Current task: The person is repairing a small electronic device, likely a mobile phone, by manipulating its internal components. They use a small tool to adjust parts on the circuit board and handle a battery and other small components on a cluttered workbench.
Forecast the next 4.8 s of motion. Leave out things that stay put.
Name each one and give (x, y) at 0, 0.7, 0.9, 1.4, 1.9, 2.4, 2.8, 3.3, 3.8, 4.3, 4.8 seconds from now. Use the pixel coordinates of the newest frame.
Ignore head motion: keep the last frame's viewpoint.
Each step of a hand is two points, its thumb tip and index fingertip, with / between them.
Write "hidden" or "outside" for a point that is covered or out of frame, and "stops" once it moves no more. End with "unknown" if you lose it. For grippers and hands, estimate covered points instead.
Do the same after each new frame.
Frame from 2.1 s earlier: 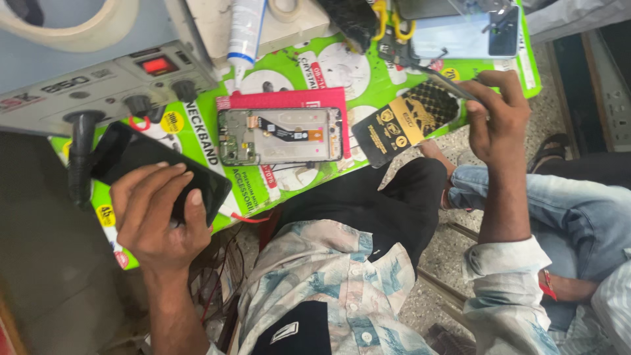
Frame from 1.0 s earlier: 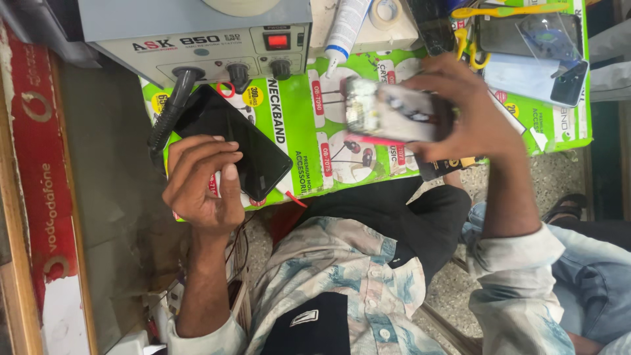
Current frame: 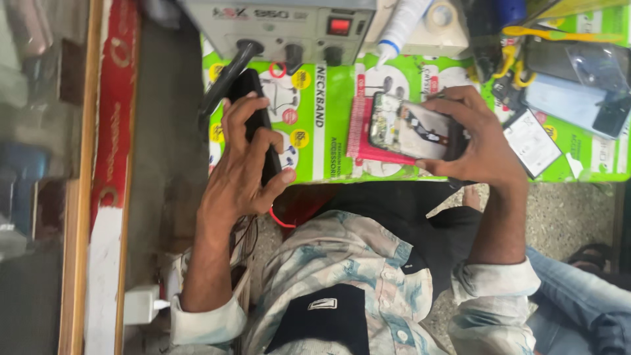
open phone chassis: (416, 129) (401, 138) (401, 133) (412, 148) (424, 143) (418, 143) (415, 143) (417, 137) stops
flat red pad: (402, 131) (407, 138) (430, 137) stops
black smartphone: (258, 133) (273, 134) (289, 116) stops
cracked black display panel: (483, 35) (483, 35) (483, 35) (483, 35) (587, 14) outside outside stops
light blue phone back cover: (577, 106) (577, 106) (577, 106) (577, 106) (577, 106) (577, 106) (577, 106) (577, 106) (614, 138) (611, 161) (612, 158)
clear plastic film: (595, 67) (595, 67) (595, 67) (595, 67) (595, 67) (595, 67) (595, 67) (595, 67) (595, 67) (595, 67) (626, 106)
left hand: (296, 173)/(275, 150) (306, 169)/(302, 150) (329, 152)/(326, 135) (430, 147)/(433, 134) (425, 128)/(432, 117) (425, 132)/(433, 119) (416, 122)/(421, 111) (365, 278)/(394, 279) (363, 275)/(395, 277) (365, 274)/(398, 276) (365, 278)/(413, 261)
right hand: (422, 165)/(426, 107) (441, 151)/(450, 123) (486, 166)/(492, 148) (509, 122)/(554, 100) outside (461, 47)/outside (539, 150)/(565, 131) (584, 171)/(630, 151) (580, 172)/outside (591, 173)/outside (603, 121)/outside

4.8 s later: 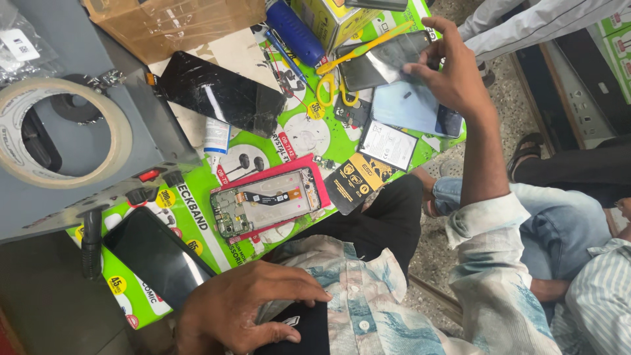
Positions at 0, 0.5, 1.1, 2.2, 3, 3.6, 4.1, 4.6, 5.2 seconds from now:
open phone chassis: (265, 202) (265, 202) (275, 203) (283, 198) (283, 197) (284, 198) (282, 203) (282, 213) (282, 213)
clear plastic film: (402, 59) (471, 63) hidden hidden hidden (432, 86) stops
black plastic speaker strip: hidden hidden (398, 57) (324, 137) stops
small circuit board: (324, 163) (324, 163) (324, 163) hidden (339, 179) (330, 174) (329, 176) (328, 176) (318, 176)
left hand: (291, 346)/(323, 300) (282, 238)/(285, 231) (288, 236)/(278, 188) (282, 234)/(279, 171) (301, 208)/(292, 172) (291, 185)/(294, 181) (291, 184)/(307, 163) (296, 188)/(306, 177) (295, 184)/(291, 176)
right hand: (408, 70)/(426, 24) (458, 83)/(476, 63) (412, 71)/(419, 63) (345, 169)/(351, 161) (353, 190)/(356, 179) (349, 194)/(350, 182) (347, 191)/(351, 184) (343, 195)/(349, 190) (336, 192)/(341, 186)

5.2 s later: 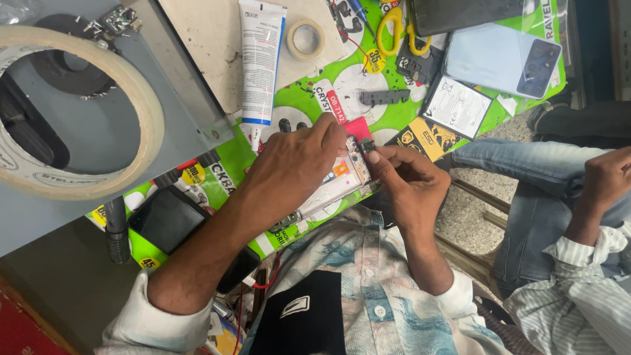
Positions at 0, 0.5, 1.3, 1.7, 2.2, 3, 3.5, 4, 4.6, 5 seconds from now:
small circuit board: (368, 147) (359, 148) (356, 149) (355, 149) (354, 150) (353, 146) (358, 152) (356, 152) stops
left hand: (332, 151)/(329, 141) (330, 153)/(339, 140) (336, 162)/(335, 151) (338, 162)/(334, 150) (336, 160)/(334, 152) (337, 162)/(340, 153) (328, 167)/(350, 147) (327, 164)/(347, 145) (329, 164)/(331, 155) (327, 164)/(332, 152)
right hand: (375, 158)/(380, 151) (367, 159)/(371, 150) (367, 160)/(371, 150) (366, 161)/(370, 150) (365, 159)/(367, 147) (355, 172)/(352, 153) (379, 186)/(370, 163) (371, 178)/(366, 156) (348, 180)/(349, 156) (348, 180)/(350, 155)

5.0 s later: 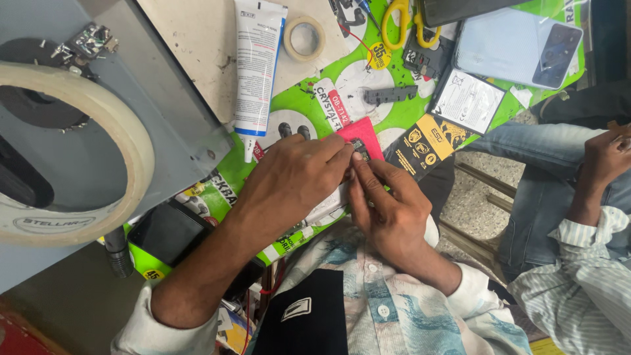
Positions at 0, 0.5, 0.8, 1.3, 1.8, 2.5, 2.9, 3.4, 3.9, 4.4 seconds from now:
small circuit board: (360, 150) (359, 150) (358, 149) (358, 150) (363, 160) (361, 152) (361, 153) (360, 158) (366, 170) (364, 169)
left hand: (332, 168)/(337, 156) (331, 168)/(335, 163) (329, 172)/(339, 157) (333, 170)/(335, 165) (329, 169)/(331, 167) (339, 164)/(346, 150) (340, 165)/(343, 149) (344, 160)/(335, 154) stops
right hand: (354, 183)/(356, 158) (353, 180)/(355, 158) (349, 182)/(353, 157) (365, 180)/(364, 159) (382, 171)/(379, 152) (370, 157)/(368, 145) (371, 153)/(375, 142) (366, 159)/(392, 136) (366, 154)/(370, 114) (363, 155)/(366, 115)

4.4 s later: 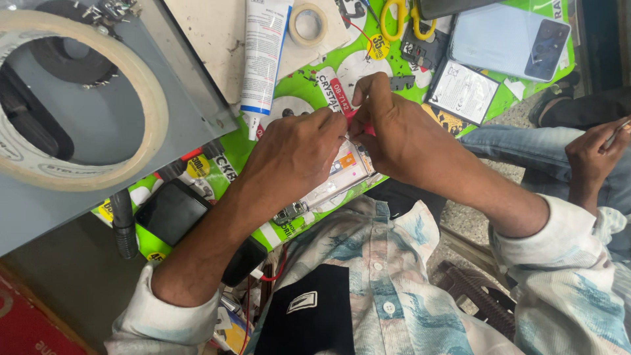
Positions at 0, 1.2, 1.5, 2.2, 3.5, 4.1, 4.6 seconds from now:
small circuit board: (363, 152) (367, 147) (367, 147) (365, 146) (364, 140) stops
left hand: (340, 142)/(333, 136) (340, 152)/(335, 130) (338, 154)/(337, 138) (324, 159)/(332, 149) (332, 157)/(350, 135) stops
right hand: (362, 139)/(364, 98) (376, 141)/(379, 121) (368, 138)/(372, 128) (369, 133)/(376, 127) (371, 147)/(372, 135) stops

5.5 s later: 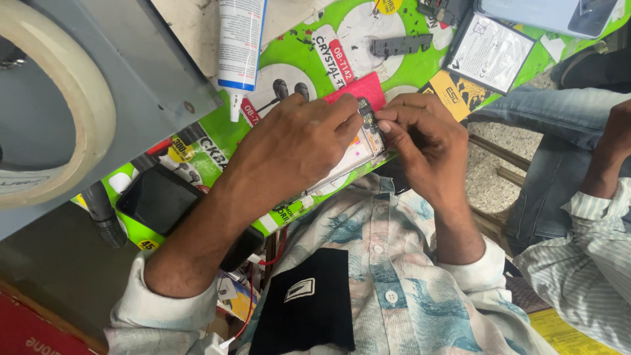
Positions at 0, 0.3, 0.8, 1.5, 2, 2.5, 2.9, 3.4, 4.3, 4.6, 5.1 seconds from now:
left hand: (338, 133)/(339, 131) (338, 135)/(339, 131) (342, 131)/(336, 127) (340, 134)/(335, 127) (339, 131)/(330, 128) (337, 133)/(323, 132) (334, 133)/(333, 122) (342, 136)/(327, 133) (335, 136)/(338, 124) stops
right hand: (383, 125)/(381, 115) (377, 131)/(378, 118) (377, 139)/(376, 122) (373, 140)/(374, 123) (378, 141)/(378, 126) (379, 140)/(380, 126) (377, 141)/(375, 125) (384, 137)/(383, 125) (378, 142)/(376, 126) (373, 141)/(381, 128) (370, 133)/(379, 123)

